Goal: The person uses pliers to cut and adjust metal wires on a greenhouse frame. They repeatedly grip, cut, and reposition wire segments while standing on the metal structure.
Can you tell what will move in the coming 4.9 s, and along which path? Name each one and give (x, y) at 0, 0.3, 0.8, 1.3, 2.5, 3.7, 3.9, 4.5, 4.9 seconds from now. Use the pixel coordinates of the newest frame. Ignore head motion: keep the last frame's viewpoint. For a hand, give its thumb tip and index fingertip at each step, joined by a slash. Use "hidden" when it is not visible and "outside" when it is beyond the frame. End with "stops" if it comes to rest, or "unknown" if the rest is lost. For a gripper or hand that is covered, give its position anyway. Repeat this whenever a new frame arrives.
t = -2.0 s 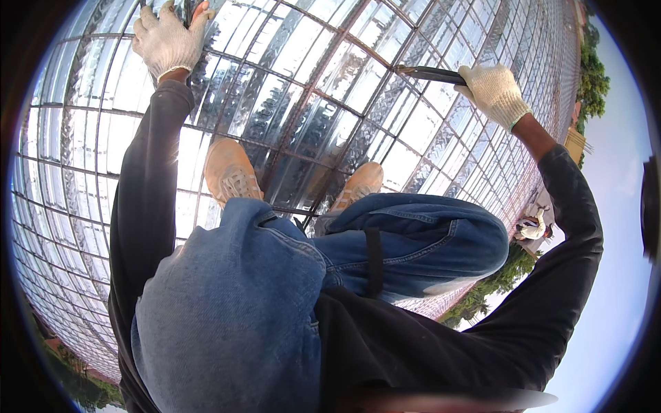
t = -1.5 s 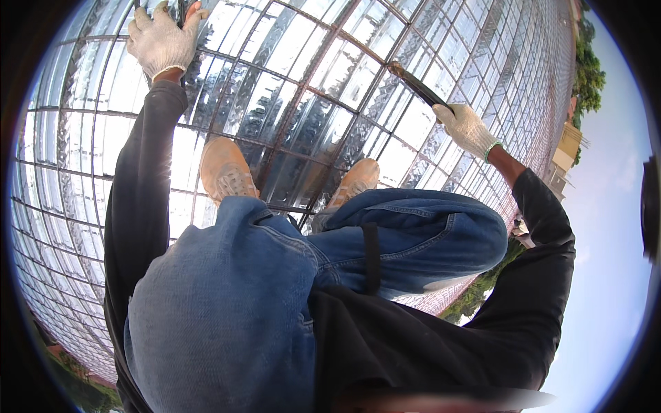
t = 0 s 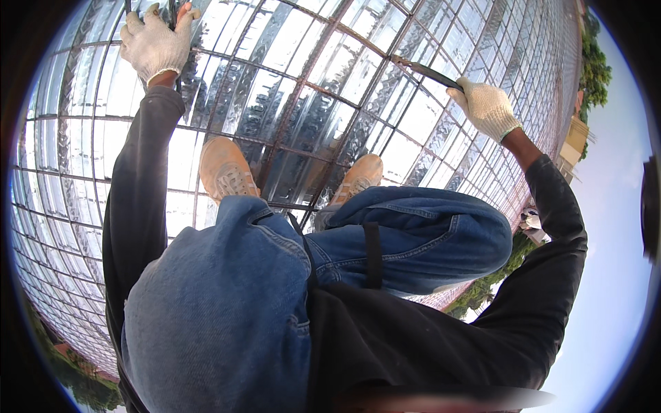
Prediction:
black-handled pliers: (429, 72) (429, 75) (429, 76) (429, 69) (428, 76) (428, 76) (431, 65) (418, 96) (387, 100)
right hand: (449, 90)/(464, 92) (450, 92)/(460, 94) (461, 103)/(462, 95) (454, 86)/(464, 73) (455, 104)/(458, 99) (454, 108)/(461, 100) (452, 76)/(465, 68) (418, 112)/(426, 128) (406, 122)/(406, 109)

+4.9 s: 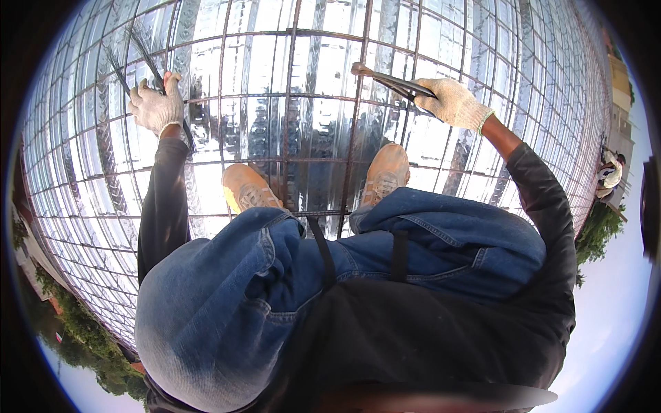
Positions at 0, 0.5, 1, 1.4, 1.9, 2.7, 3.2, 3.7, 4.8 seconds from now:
black-handled pliers: (395, 84) (390, 93) (390, 105) (399, 108) stops
short scrap of wire: hidden hidden hidden hidden (293, 58) (306, 53) (320, 93) (322, 75) (319, 20)
left hand: (177, 73)/(141, 81) (174, 73)/(131, 87) (161, 73)/(125, 94) (228, 63)/(203, 49) (291, 69)/(290, 58) (287, 71)/(291, 64) (312, 99)/(311, 92) (307, 84)/(310, 79) (260, 72)/(249, 62)
right hand: (416, 100)/(415, 86) (411, 107)/(401, 86) (381, 88)/(388, 75) (341, 72)/(345, 65) (300, 61)/(306, 59) (328, 55)/(334, 35) (337, 92)/(336, 85) (339, 73)/(340, 76) (332, 20)/(336, 16)

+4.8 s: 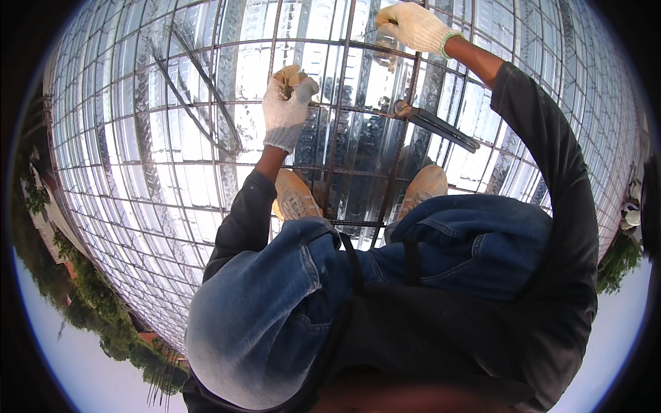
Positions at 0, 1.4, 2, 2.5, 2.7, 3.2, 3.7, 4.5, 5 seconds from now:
U-shaped bundle of tie wires: (201, 97) (194, 96) (201, 97) (233, 85) (240, 85) (252, 85) (233, 90) (170, 107) (172, 103)
short scrap of wire: (370, 31) (386, 84) hidden hidden hidden hidden hidden hidden hidden
long thin tie wire strand: hidden hidden hidden hidden hidden hidden (332, 107) outside (315, 100)
left hand: (310, 81)/(298, 68) (210, 92)/(175, 92) (148, 88)/(170, 66) (158, 72)/(190, 57) (157, 75)/(190, 59) (173, 71)/(200, 59) (169, 78)/(189, 69) (207, 68)/(213, 62) (252, 45)/(273, 45)
right hand: (382, 33)/(386, 28) (402, 90)/(392, 77) (358, 82)/(352, 71) (344, 138)/(338, 112) (341, 137)/(342, 113) (350, 120)/(348, 106) (362, 112)/(360, 98) outside (388, 184)/(388, 172)

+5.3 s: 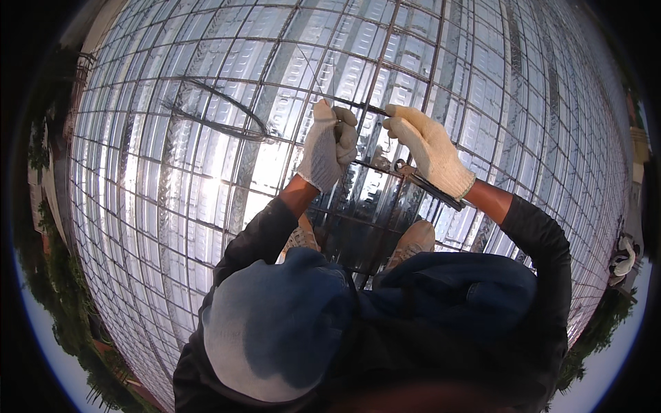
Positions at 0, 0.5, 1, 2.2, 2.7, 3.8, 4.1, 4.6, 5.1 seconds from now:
long thin tie wire strand: (322, 95) (364, 126) (395, 122) (355, 126) (378, 129) (366, 112) stops
left hand: (319, 99)/(350, 122) (375, 137)/(385, 151) (373, 156)/(372, 155) (342, 125)/(352, 124) (369, 119)/(368, 136) (341, 124)/(332, 122) (346, 129)/(334, 116) (349, 122)/(342, 106) (350, 120)/(347, 118)
right hand: (391, 127)/(391, 114) (376, 123)/(374, 104) (421, 91)/(423, 88) (357, 144)/(356, 138) (388, 135)/(389, 126) (395, 103)/(391, 101) (386, 101)/(382, 99) (385, 105)/(377, 104) (388, 102)/(381, 100)

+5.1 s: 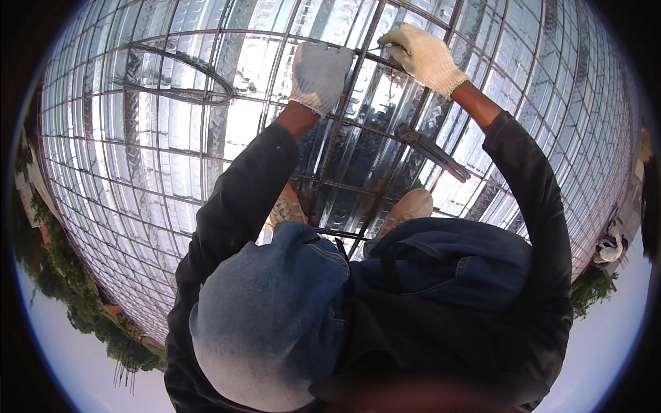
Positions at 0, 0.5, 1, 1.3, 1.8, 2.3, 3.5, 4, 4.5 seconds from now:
long thin tie wire strand: (367, 51) (363, 51) (361, 53) (351, 58) (347, 56) (349, 56) (367, 51) (372, 55) (376, 51)
left hand: (343, 66)/(338, 62) (346, 67)/(341, 59) (344, 72)/(334, 54) (327, 79)/(313, 61) (325, 70)/(313, 65) (328, 69)/(319, 72) (361, 54)/(363, 43) (368, 60)/(360, 44) (355, 55)/(337, 38)
right hand: (393, 46)/(384, 41) (384, 56)/(374, 43) (382, 48)/(379, 44) (382, 48)/(377, 44) (379, 51)/(376, 45) (379, 48)/(377, 43) (377, 51)/(377, 51) (385, 62)/(377, 60) (395, 49)/(386, 51)

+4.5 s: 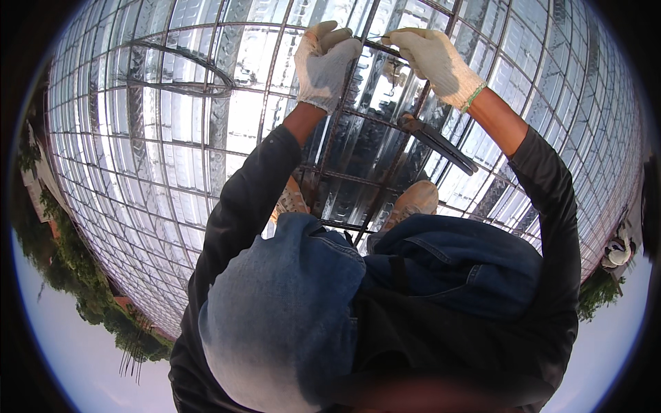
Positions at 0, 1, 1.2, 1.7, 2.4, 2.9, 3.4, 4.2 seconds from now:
long thin tie wire strand: (374, 38) (374, 41) (370, 38) (376, 32) (362, 53) (358, 38) (355, 38) (338, 37)
left hand: (352, 43)/(334, 27) (358, 36)/(353, 32) (343, 39)/(342, 39) (344, 40)/(343, 40) (369, 55)/(363, 39) (366, 41)/(363, 35) (342, 27)/(345, 18) (259, 23)/(247, 14)
right hand: (393, 36)/(385, 38) (391, 44)/(385, 41) (396, 38)/(385, 38) (403, 26)/(404, 22) (374, 57)/(372, 55) (368, 32)/(371, 23) (373, 39)/(376, 34) (396, 53)/(407, 52)

